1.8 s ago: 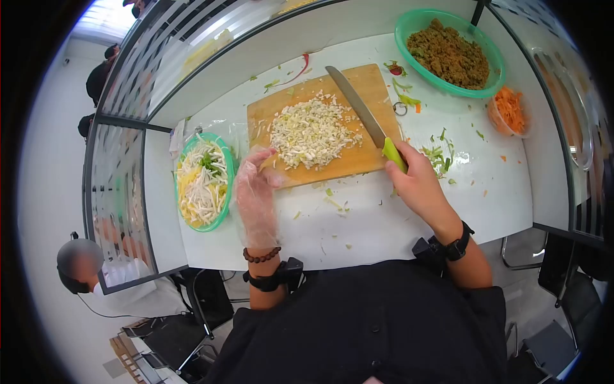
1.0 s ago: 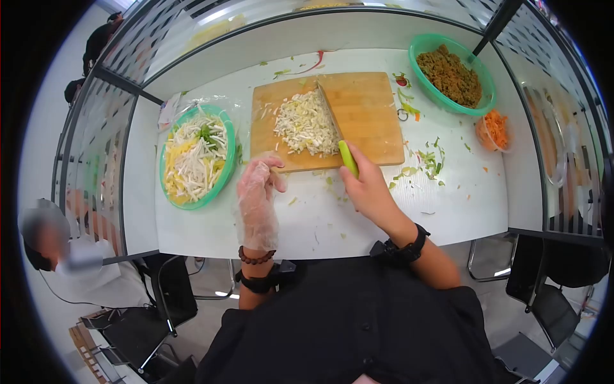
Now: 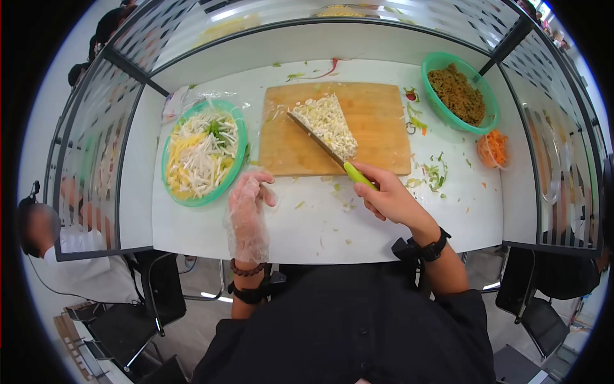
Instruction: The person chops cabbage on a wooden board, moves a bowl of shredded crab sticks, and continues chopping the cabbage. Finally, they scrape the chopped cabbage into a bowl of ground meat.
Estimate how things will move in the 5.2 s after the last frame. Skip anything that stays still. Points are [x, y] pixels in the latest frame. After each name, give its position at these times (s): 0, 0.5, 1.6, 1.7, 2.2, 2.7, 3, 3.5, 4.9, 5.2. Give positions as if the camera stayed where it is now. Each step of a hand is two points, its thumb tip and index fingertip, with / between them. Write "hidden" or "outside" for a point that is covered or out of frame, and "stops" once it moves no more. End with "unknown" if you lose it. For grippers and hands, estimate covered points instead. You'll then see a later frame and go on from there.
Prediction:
knife with green handle: [331, 154] [350, 171] [372, 162] [371, 163] [372, 164] [371, 164] [369, 163] stops
left hand: [252, 181]/[268, 179] [277, 176]/[276, 165] [305, 162]/[306, 149] [299, 156]/[299, 142] [303, 156]/[303, 142] [300, 156]/[300, 141] [292, 154]/[291, 141] [206, 193]/[239, 189] [212, 186]/[238, 183] [214, 183]/[232, 170]
right hand: [357, 190]/[348, 169] [397, 193]/[376, 177] [415, 174]/[413, 166] [414, 175]/[413, 166] [415, 175]/[413, 166] stops

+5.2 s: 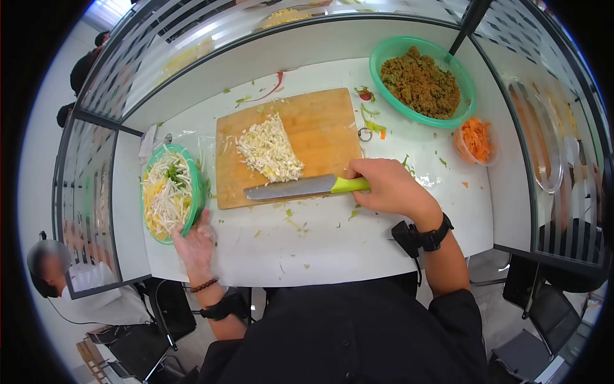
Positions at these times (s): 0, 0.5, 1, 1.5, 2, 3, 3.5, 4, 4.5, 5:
knife with green handle: [307, 187] [306, 187] [305, 187] [305, 187] [304, 187] [304, 187] [304, 186] [304, 186] [304, 187] [294, 191]
green basket of shredded white and yellow food: [172, 194] [167, 194] [170, 195] [271, 141] [498, 310] [495, 315] [507, 347] [530, 337] [573, 288] hidden
left hand: [180, 222]/[196, 206] [177, 228]/[187, 214] [180, 235]/[190, 219] [236, 211]/[272, 213] [475, 308]/[466, 328] [476, 313]/[467, 331] [495, 345]/[481, 357] [531, 337]/[523, 344] [511, 347]/[494, 355] [244, 204]/[243, 189]

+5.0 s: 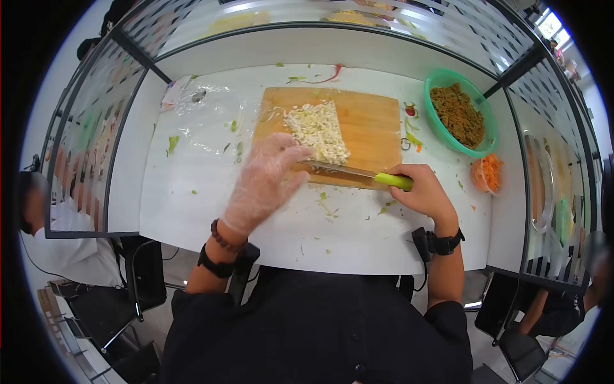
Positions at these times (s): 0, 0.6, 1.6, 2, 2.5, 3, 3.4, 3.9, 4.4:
knife with green handle: [351, 173] [342, 157] [337, 148] [335, 144] [332, 141] [332, 135] [331, 137] [337, 147] [335, 154]
left hand: [305, 171]/[313, 155] [291, 157]/[291, 157] [286, 159]/[283, 157] [283, 152]/[281, 150] [280, 153]/[278, 153] [278, 148]/[277, 149] [279, 152]/[278, 152] [281, 151]/[280, 152] [282, 158]/[278, 156]
right hand: [394, 187]/[390, 176] [383, 148]/[401, 164] [372, 133]/[386, 144] [367, 122]/[383, 133] [368, 118]/[385, 131] [365, 110]/[380, 121] [365, 112]/[381, 124] [373, 125]/[387, 139] [376, 137]/[389, 151]

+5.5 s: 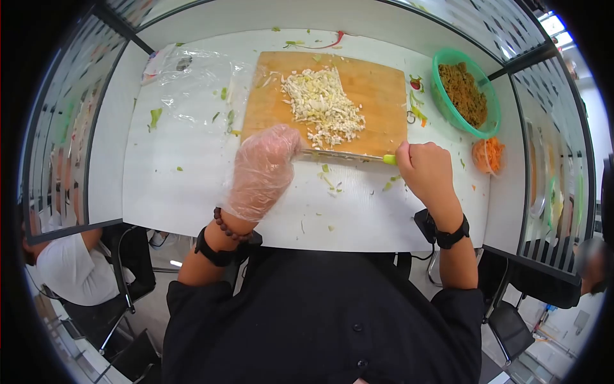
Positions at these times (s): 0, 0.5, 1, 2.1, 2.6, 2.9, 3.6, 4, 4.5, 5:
knife with green handle: [358, 156] [352, 126] [344, 110] [343, 99] [340, 99] [339, 95] [339, 93] [341, 104] [339, 94] [335, 92]
left hand: [286, 148]/[292, 151] [293, 120]/[296, 121] [276, 113]/[279, 114] [280, 106]/[281, 106] [281, 109]/[277, 108] [283, 102]/[278, 103] [279, 102]/[278, 102] [283, 103]/[283, 104] [279, 102]/[276, 101] [281, 99]/[276, 99]
right hand: [402, 145]/[411, 165] [395, 123]/[404, 132] [386, 95]/[397, 112] [381, 79]/[393, 93] [378, 80]/[392, 91] [371, 76]/[381, 86] [381, 76]/[393, 88] [380, 90]/[389, 103] [382, 79]/[394, 92] [373, 74]/[387, 86]

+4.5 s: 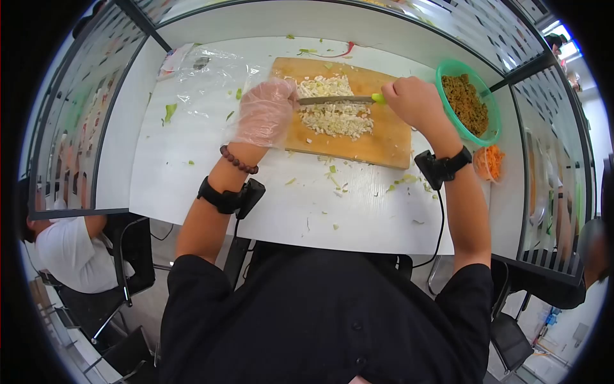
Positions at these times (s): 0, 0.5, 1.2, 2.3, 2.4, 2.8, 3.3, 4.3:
knife with green handle: [348, 99] [345, 98] [350, 106] [351, 112] [351, 110] [350, 101] [347, 99] [342, 94]
right hand: [388, 87]/[399, 99] [380, 82]/[392, 94] [388, 98]/[398, 109] [389, 103]/[396, 116] [389, 99]/[398, 111] [386, 86]/[398, 99] [379, 80]/[389, 89] [371, 74]/[384, 81]

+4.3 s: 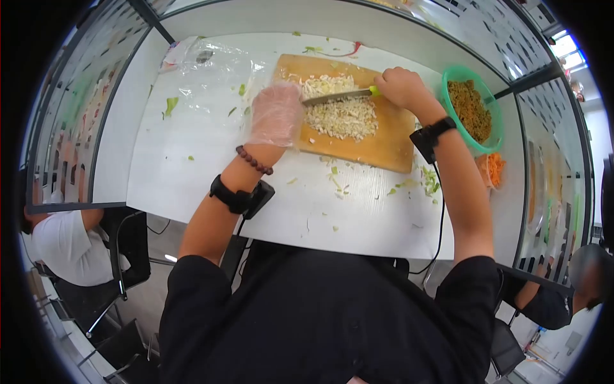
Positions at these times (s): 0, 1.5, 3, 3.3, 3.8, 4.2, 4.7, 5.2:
knife with green handle: [348, 94] [339, 76] [349, 100] [351, 106] [352, 111] [349, 118] [332, 145] [344, 133]
left hand: [298, 109]/[292, 106] [290, 104]/[287, 103] [293, 110]/[290, 106] [298, 114]/[295, 108] [298, 113]/[295, 107] [296, 117]/[292, 112] [287, 119]/[286, 114] [290, 124]/[286, 119]
right hand: [378, 76]/[390, 84] [364, 45]/[376, 54] [386, 78]/[397, 91] [388, 92]/[396, 104] [392, 106]/[398, 110] [388, 114]/[394, 123] [361, 164]/[382, 186] [375, 128]/[394, 150]

